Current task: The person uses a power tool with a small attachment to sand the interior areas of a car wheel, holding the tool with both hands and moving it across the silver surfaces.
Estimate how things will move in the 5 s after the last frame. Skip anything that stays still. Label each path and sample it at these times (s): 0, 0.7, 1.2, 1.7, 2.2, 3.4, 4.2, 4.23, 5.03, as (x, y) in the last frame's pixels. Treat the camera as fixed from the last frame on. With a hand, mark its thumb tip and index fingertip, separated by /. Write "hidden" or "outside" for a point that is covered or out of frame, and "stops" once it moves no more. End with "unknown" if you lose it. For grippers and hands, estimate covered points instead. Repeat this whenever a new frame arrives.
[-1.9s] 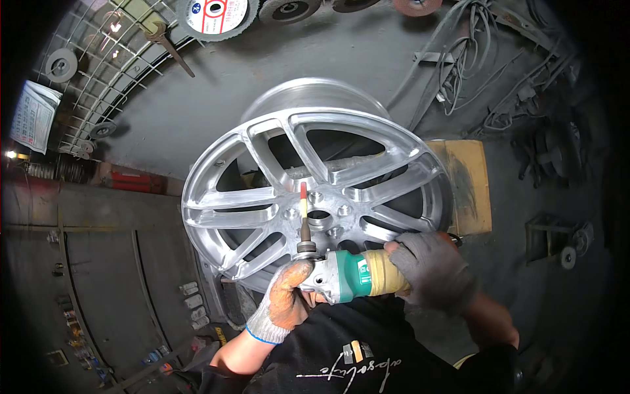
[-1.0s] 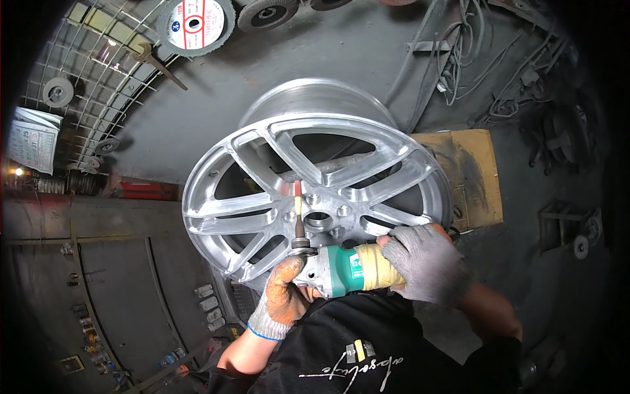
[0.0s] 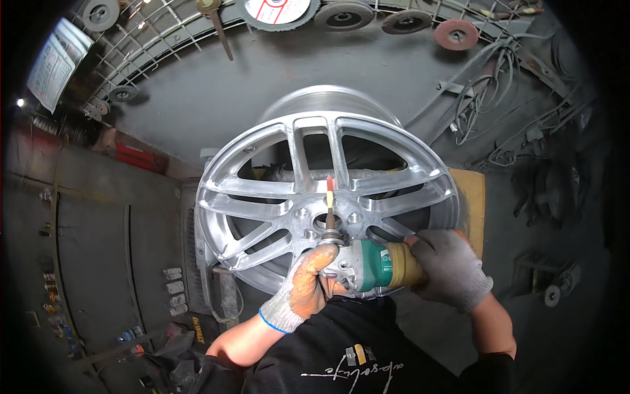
green angle grinder with sanding tip: (368, 265) (380, 263) (381, 264) (389, 265) (388, 267) (393, 270) (395, 268) stops
left hand: (325, 250)/(346, 243) (336, 253)/(359, 245) (336, 255)/(358, 245) (349, 256)/(371, 246) (346, 253)/(370, 249) (353, 256)/(372, 253) (351, 263)/(369, 253) stops
right hand: (412, 280)/(410, 243) (423, 277)/(415, 241) (426, 280)/(417, 242) (429, 281)/(421, 242) (429, 283)/(420, 244) (434, 287)/(426, 246) (433, 286)/(426, 245) (432, 285)/(425, 244) (434, 280)/(426, 241)

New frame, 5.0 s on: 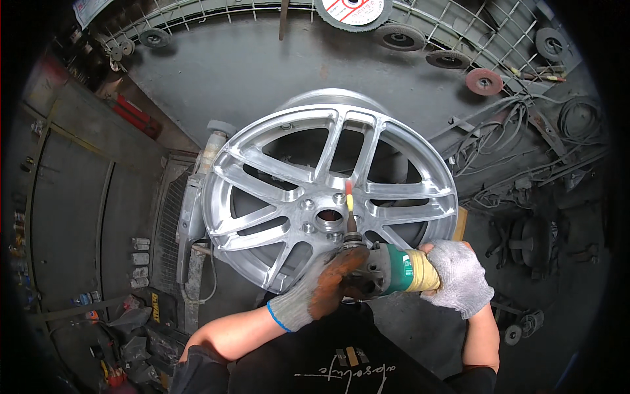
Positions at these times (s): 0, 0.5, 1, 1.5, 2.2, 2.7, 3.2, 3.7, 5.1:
left hand: (352, 258)/(367, 251) (356, 250)/(369, 247) (361, 250)/(373, 251) (364, 254)/(377, 253) (358, 255)/(372, 247) (355, 244)/(370, 239) (357, 246)/(372, 239) (360, 250)/(372, 243) (354, 254)/(366, 256)

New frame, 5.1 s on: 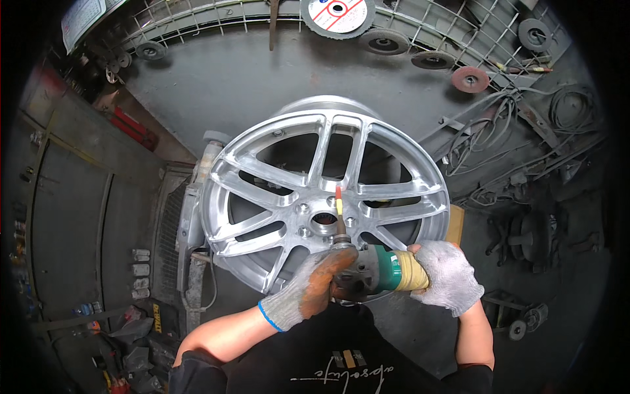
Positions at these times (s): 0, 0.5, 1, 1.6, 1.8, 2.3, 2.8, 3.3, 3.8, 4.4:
green angle grinder with sanding tip: (380, 269) (382, 271) (378, 267) (366, 262) (361, 258) (357, 258) (345, 264) (337, 273) (336, 278) (346, 276)
left hand: (348, 254)/(360, 256) (347, 254)/(360, 254) (342, 250)/(355, 251) (334, 240)/(347, 242) (329, 237)/(342, 239) (325, 236)/(338, 238) (311, 239)/(323, 242) (305, 246)/(316, 245) (305, 248)/(316, 250) (317, 250)/(326, 257)
right hand: (415, 291)/(413, 252) (416, 292)/(415, 252) (412, 289)/(411, 249) (405, 283)/(403, 244) (401, 281)/(397, 244) (396, 281)/(394, 245) (380, 290)/(384, 254) (368, 300)/(376, 265) (365, 306)/(374, 268) (375, 298)/(384, 264)

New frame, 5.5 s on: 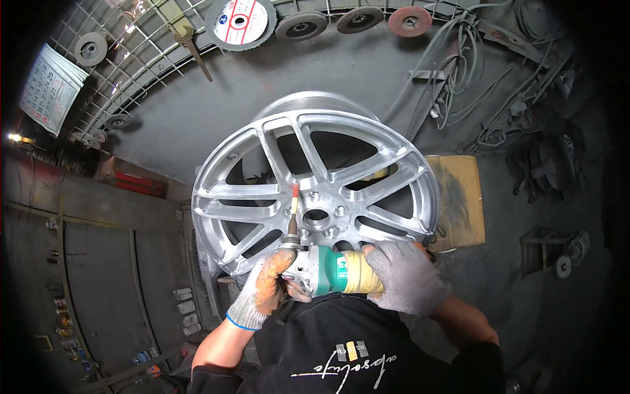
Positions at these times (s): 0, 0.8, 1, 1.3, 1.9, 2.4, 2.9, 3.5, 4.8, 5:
green angle grinder with sanding tip: (327, 271) (335, 257) (343, 256) (342, 253) (356, 249) (356, 254) (365, 256) (360, 258) (342, 255) (340, 252)
left hand: (284, 250)/(300, 248) (298, 238)/(310, 243) (304, 238)/(315, 244) (302, 232)/(315, 241) (314, 234)/(329, 239) (314, 242)/(329, 244) (323, 250)/(335, 251) (325, 252)/(335, 254) (296, 238)/(310, 244) (298, 237)/(312, 244)
right hand: (372, 290)/(368, 253) (379, 276)/(374, 237) (384, 275)/(379, 235) (378, 272)/(376, 229) (397, 263)/(387, 227) (399, 269)/(387, 231) (409, 266)/(397, 230) (408, 265)/(394, 232) (382, 272)/(376, 233) (383, 271)/(377, 231)

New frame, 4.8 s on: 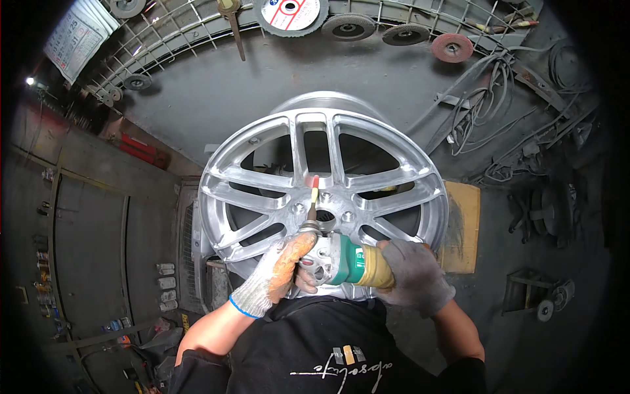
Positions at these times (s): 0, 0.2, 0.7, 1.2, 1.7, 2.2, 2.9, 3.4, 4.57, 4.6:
green angle grinder with sanding tip: (345, 260) (345, 257) (352, 253) (357, 256) (364, 262) (369, 266) (352, 267) (340, 269) (353, 252) (354, 252)
left hand: (303, 235)/(315, 243) (307, 235)/(317, 244) (313, 230)/(326, 237) (319, 235)/(331, 242) (327, 250)/(334, 252) (327, 254)/(340, 257) (304, 247)/(323, 255) (300, 240)/(313, 248) (309, 229)/(318, 234) (312, 230)/(320, 235)
right hand: (380, 284)/(383, 245) (382, 282)/(384, 243) (393, 278)/(389, 243) (398, 278)/(393, 241) (406, 282)/(400, 244) (411, 286)/(405, 247) (390, 287)/(388, 250) (381, 293)/(382, 254) (391, 277)/(388, 239) (393, 278)/(390, 240)

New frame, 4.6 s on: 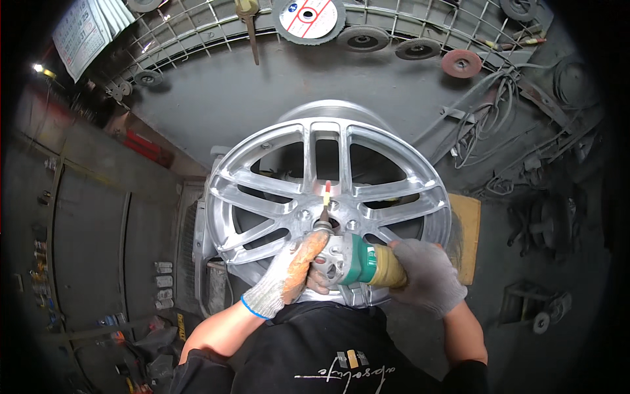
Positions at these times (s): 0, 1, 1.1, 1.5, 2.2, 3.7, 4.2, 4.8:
green angle grinder with sanding tip: (357, 260) (379, 265) (380, 266) (386, 264) (385, 257) (379, 263) (381, 266) (375, 260)
left hand: (317, 237)/(324, 243) (335, 251)/(341, 261) (336, 253)/(342, 262) (346, 253)/(359, 254) (339, 247)/(356, 253) (341, 247)/(357, 256) (348, 253)/(358, 263) (332, 241)/(346, 252)
right hand: (395, 286)/(393, 250) (414, 283)/(411, 249) (416, 283)/(413, 250) (422, 282)/(417, 247) (421, 279)/(413, 239) (424, 283)/(417, 244) (424, 285)/(416, 246) (414, 284)/(408, 243)

